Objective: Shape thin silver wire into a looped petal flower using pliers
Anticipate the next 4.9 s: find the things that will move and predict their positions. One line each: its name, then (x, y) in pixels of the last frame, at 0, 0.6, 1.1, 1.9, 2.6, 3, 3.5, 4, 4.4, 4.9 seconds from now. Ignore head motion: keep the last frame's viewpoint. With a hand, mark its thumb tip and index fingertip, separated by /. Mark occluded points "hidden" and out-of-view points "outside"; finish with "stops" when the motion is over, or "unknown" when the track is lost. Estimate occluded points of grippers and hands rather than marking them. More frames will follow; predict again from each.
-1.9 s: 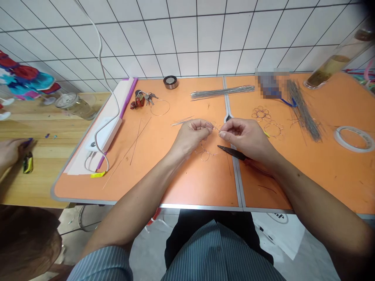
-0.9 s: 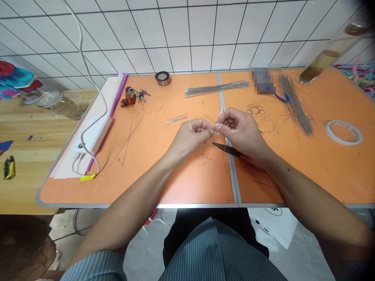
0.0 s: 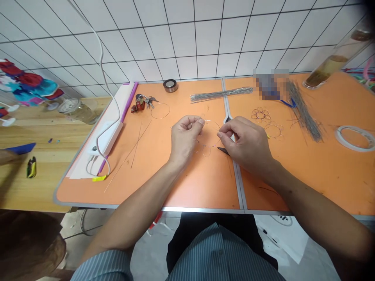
silver wire ring with looped petals: (210, 137) (209, 138) (210, 138) (210, 139) (209, 135) (211, 136) (209, 136) (209, 136) (209, 141) (213, 152)
left hand: (204, 119)/(202, 125) (206, 118)/(204, 125) (208, 120)/(205, 125) (207, 122)/(204, 128) (207, 123)/(208, 128) (207, 124)/(208, 128) (202, 127)/(205, 129) (206, 121)/(204, 125) (210, 124)/(210, 126) (220, 132)/(216, 140)
right hand: (223, 133)/(223, 138) (220, 133)/(220, 137) (222, 132)/(221, 138) (226, 132)/(222, 139) (223, 135)/(221, 139) (224, 135)/(224, 139) (219, 138)/(219, 141) (218, 138)/(217, 140) (229, 130)/(225, 135) (226, 126)/(226, 128)

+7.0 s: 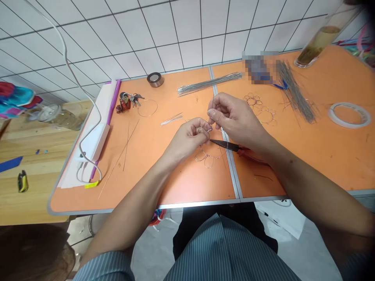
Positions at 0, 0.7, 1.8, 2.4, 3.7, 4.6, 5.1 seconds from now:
silver wire ring with looped petals: (209, 148) (209, 147) (212, 146) (211, 148) (210, 150) (208, 153) (204, 140)
left hand: (208, 137)/(210, 132) (209, 135)/(209, 131) (211, 133)/(210, 131) (210, 135)/(206, 136) (210, 135)/(209, 136) (211, 135)/(209, 141) (199, 117)/(198, 126)
right hand: (204, 113)/(211, 116) (204, 108)/(209, 114) (205, 108)/(211, 112) (200, 115)/(206, 119) (203, 109)/(210, 117) (200, 113)/(206, 119) (203, 124)/(204, 127)

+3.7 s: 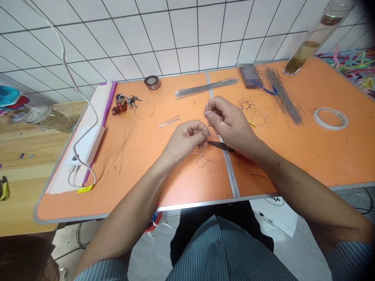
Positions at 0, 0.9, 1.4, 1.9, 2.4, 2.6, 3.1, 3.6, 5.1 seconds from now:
silver wire ring with looped petals: (209, 151) (207, 153) (203, 141) (204, 143) (203, 138) (202, 138) (203, 137) (204, 137) (200, 125)
red-handled needle-nose pliers: (230, 149) (230, 149) (230, 149) (230, 149) (230, 149) (230, 149) (230, 149) (230, 149) (249, 141)
left hand: (209, 136)/(207, 137) (210, 136)/(207, 142) (198, 119)/(197, 128) (197, 122)/(196, 125) (196, 118)/(193, 122) (196, 115)/(194, 120) (197, 116)/(194, 122) (198, 118)/(195, 123) (184, 108)/(181, 114)
right hand: (202, 111)/(208, 119) (199, 115)/(204, 121) (202, 126)/(203, 128) (203, 123)/(204, 130) (200, 127)/(201, 128) (197, 126)/(199, 125) (195, 126)/(199, 124) (197, 126)/(201, 124) (251, 148)/(251, 155)

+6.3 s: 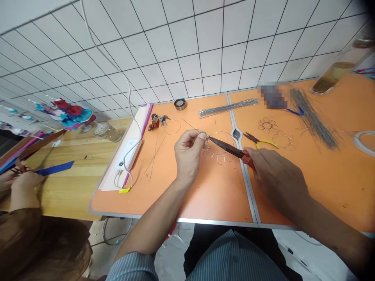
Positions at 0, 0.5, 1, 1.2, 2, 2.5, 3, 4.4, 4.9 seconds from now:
right hand: (248, 159)/(248, 159) (248, 159)/(247, 159) (246, 160)/(247, 160) (245, 160)/(247, 161) (245, 161)/(246, 165) (242, 158)/(249, 168) (245, 160)/(245, 166) (241, 160)/(246, 170) (242, 160)/(249, 171)

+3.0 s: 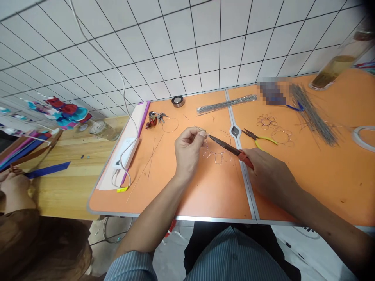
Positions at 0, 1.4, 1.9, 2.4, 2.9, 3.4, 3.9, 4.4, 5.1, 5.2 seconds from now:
right hand: (243, 156)/(244, 163) (240, 157)/(244, 167) (241, 157)/(247, 168) (241, 156)/(252, 168) (244, 157)/(242, 160) (244, 156)/(241, 160) (241, 156)/(241, 165) (240, 157)/(245, 169) (240, 158)/(252, 169) (240, 157)/(251, 169)

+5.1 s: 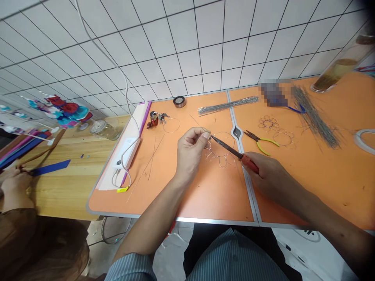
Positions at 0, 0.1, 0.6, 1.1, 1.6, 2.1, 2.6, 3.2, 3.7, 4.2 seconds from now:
silver wire ring with looped petals: (220, 149) (221, 149) (220, 149) (219, 150) (219, 152) (219, 149) (218, 150) (221, 151) (223, 167) (220, 170)
red-handled needle-nose pliers: (243, 158) (243, 158) (242, 158) (243, 158) (241, 159) (241, 158) (239, 157) (274, 168) (271, 169) (271, 169)
left hand: (212, 132)/(209, 136) (211, 131)/(209, 134) (207, 129)/(206, 132) (209, 132)/(206, 138) (209, 131)/(205, 137) (210, 132)/(207, 131) (214, 136)/(213, 138) (215, 135)/(213, 137) (225, 149)/(222, 150) (228, 151)/(225, 154)
right hand: (243, 159)/(254, 171) (242, 159)/(254, 171) (243, 158)/(253, 171) (244, 158)/(255, 168) (243, 160)/(253, 170) (242, 161)/(252, 169) (242, 163)/(246, 171) (273, 175)/(279, 166) (250, 142)/(248, 142) (208, 132)/(219, 136)

